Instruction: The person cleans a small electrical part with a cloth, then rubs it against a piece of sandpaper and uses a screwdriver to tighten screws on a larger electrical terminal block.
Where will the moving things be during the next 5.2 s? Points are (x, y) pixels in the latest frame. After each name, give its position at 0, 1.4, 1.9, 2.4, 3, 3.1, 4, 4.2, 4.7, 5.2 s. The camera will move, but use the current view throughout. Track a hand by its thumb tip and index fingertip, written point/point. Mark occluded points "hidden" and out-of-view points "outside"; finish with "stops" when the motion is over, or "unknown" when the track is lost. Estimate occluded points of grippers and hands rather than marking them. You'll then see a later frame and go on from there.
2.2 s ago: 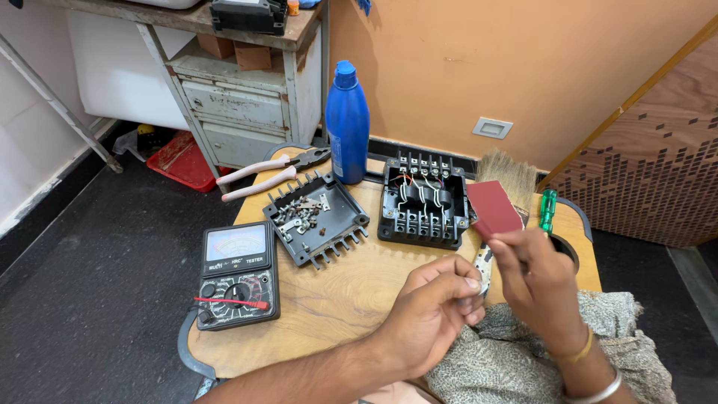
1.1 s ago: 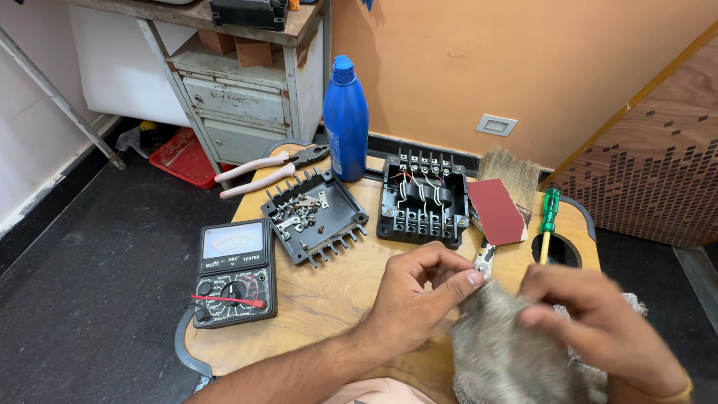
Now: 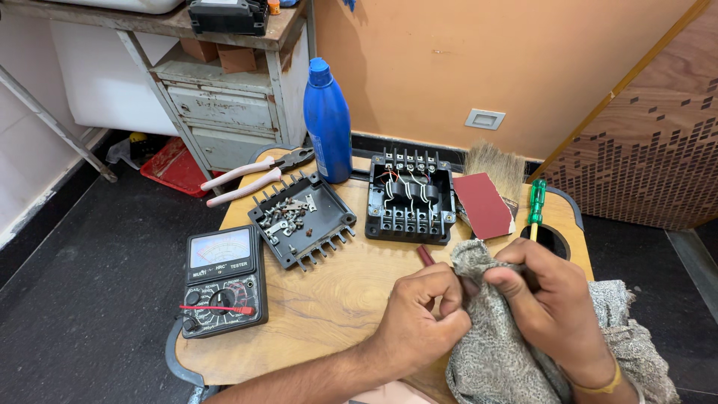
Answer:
grey patterned cloth: (533, 348) (534, 352) (531, 343) (520, 356) stops
small metal contact part: hidden hidden hidden (475, 291) (468, 281) (464, 274) (410, 241) (417, 252) (445, 270) (453, 265)
rolled red sandpaper piece: (426, 257) (426, 257) (426, 257) (426, 257) (426, 257) (426, 257) (461, 248) (471, 245) (489, 273) (491, 261)
left hand: (459, 311)/(442, 314) (467, 291)/(468, 277) (458, 295)/(456, 281) (440, 309)/(463, 291) (464, 295)/(467, 290) (457, 287)/(458, 287) (408, 244)/(404, 253) (418, 255)/(414, 264) (436, 269)/(434, 276) (449, 277)/(450, 270)
right hand: (490, 271)/(496, 269) (486, 288)/(488, 281) (510, 289)/(514, 283) (493, 290)/(485, 299) (479, 280)/(473, 282) (474, 278)/(469, 279) (470, 259)/(462, 248) (480, 260)/(476, 245) (457, 278)/(450, 260) (463, 260)/(459, 261)

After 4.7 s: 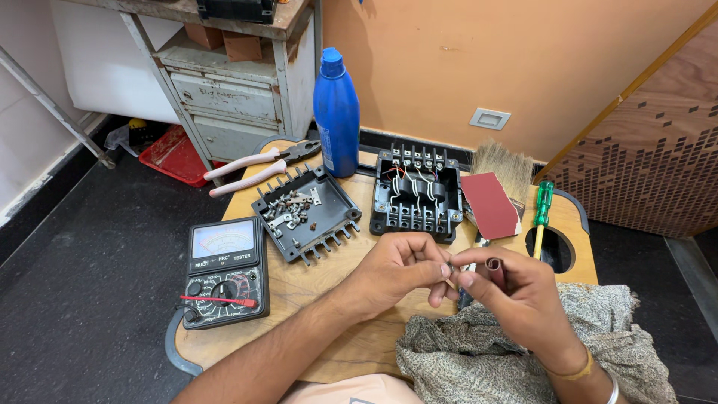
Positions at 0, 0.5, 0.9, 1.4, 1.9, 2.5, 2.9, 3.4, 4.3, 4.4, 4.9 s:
rolled red sandpaper piece: (496, 273) (499, 261) (497, 260) (499, 265) (509, 279) (466, 265) (457, 271) (454, 276) (444, 277) (447, 275) (511, 268)
left hand: (443, 268)/(440, 274) (456, 275)/(456, 269) (454, 271)/(461, 265) (448, 269)/(456, 255) (447, 278)/(458, 260) (430, 267)/(445, 249) (435, 268)/(446, 253) (436, 263)/(454, 260) (439, 261)/(450, 263) stops
right hand: (462, 277)/(455, 259) (469, 260)/(465, 261) (469, 259)/(464, 260) (461, 262)/(461, 262) (465, 271)/(480, 266) (475, 277)/(477, 263) (465, 278)/(474, 271) (463, 284)/(471, 275) (450, 284)/(460, 281) (454, 278)/(465, 281) (496, 240)/(509, 240)

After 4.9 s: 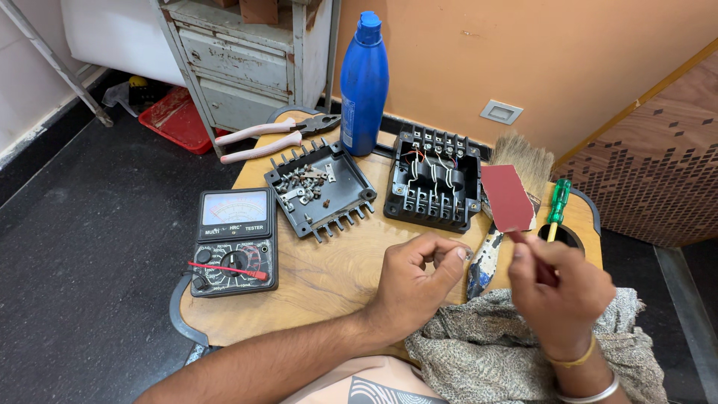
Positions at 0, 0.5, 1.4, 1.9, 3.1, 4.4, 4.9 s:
rolled red sandpaper piece: (538, 265) (502, 266) (473, 254) (430, 212) (476, 246) (469, 243) (435, 235)
left hand: (463, 254)/(465, 254) (458, 250)/(465, 252) (453, 249)/(462, 226) (408, 205)/(410, 184) (458, 270)/(476, 247) (443, 264)/(459, 255) (414, 260)/(415, 253)
right hand: (520, 237)/(534, 238) (471, 258)/(476, 238) (511, 258)/(503, 252) (444, 270)/(443, 265) (494, 247)/(490, 230) (494, 243)/(500, 226) (436, 261)/(438, 253)

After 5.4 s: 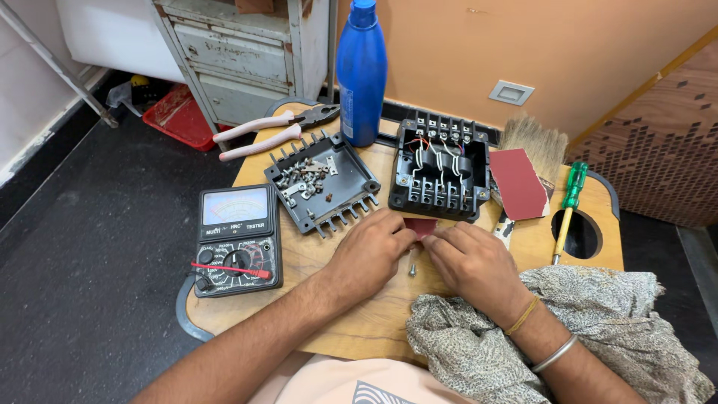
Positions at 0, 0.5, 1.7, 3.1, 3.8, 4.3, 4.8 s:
left hand: (406, 248)/(411, 239) (393, 250)/(410, 239) (395, 258)/(405, 246) (397, 249)/(396, 245) (411, 234)/(402, 218) (414, 245)/(404, 239) (396, 251)/(393, 248)
right hand: (433, 253)/(428, 239) (436, 256)/(432, 240) (435, 255)/(428, 248) (430, 248)/(428, 246) (440, 246)/(421, 237) (439, 240)/(424, 236) (437, 247)/(422, 240)

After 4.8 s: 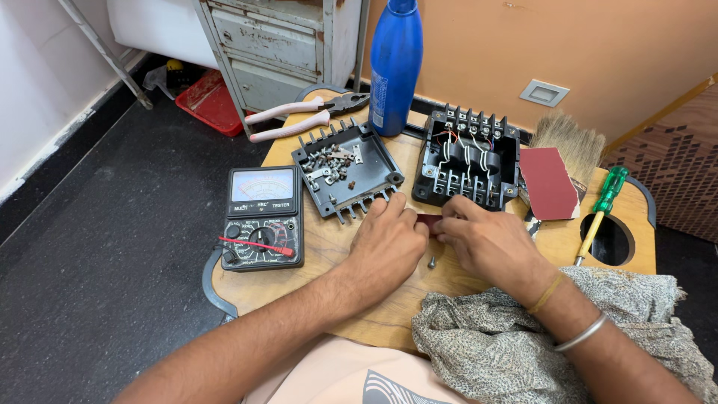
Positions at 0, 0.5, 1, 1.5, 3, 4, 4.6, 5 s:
rolled red sandpaper piece: (430, 223) (429, 224) (432, 217) (433, 216) (435, 218) (434, 212) (431, 209) (437, 219)
left hand: (412, 240)/(408, 237) (409, 250)/(408, 245) (417, 238)/(416, 233) (417, 241)/(417, 230) (408, 257)/(418, 227) (423, 242)/(408, 234) (413, 239)/(413, 228) (422, 228)/(419, 220)
right hand: (454, 240)/(438, 231) (457, 248)/(443, 230) (453, 237)/(447, 229) (456, 244)/(445, 228) (452, 241)/(448, 223) (449, 240)/(445, 209) (450, 236)/(443, 205) (451, 228)/(441, 211)

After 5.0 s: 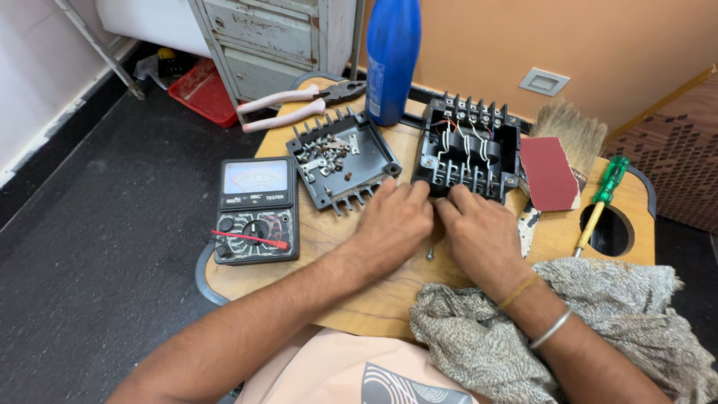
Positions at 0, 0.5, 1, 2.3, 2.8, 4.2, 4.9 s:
small metal contact part: hidden hidden hidden hidden (506, 223) (520, 229) (508, 231)
rolled red sandpaper piece: (434, 210) (443, 226) (457, 230) (531, 220) (535, 225) (530, 247) (520, 247)
left hand: (419, 220)/(415, 211) (418, 246)/(419, 225) (441, 235)/(438, 232) (470, 242)/(464, 233) (497, 222)/(504, 219) (514, 237)/(536, 230) (501, 239)/(522, 230)
right hand: (448, 220)/(437, 202) (454, 235)/(456, 220) (465, 234)/(475, 225) (547, 230)/(537, 240) (545, 240)/(539, 234) (537, 263)/(537, 255) (524, 262)/(527, 254)

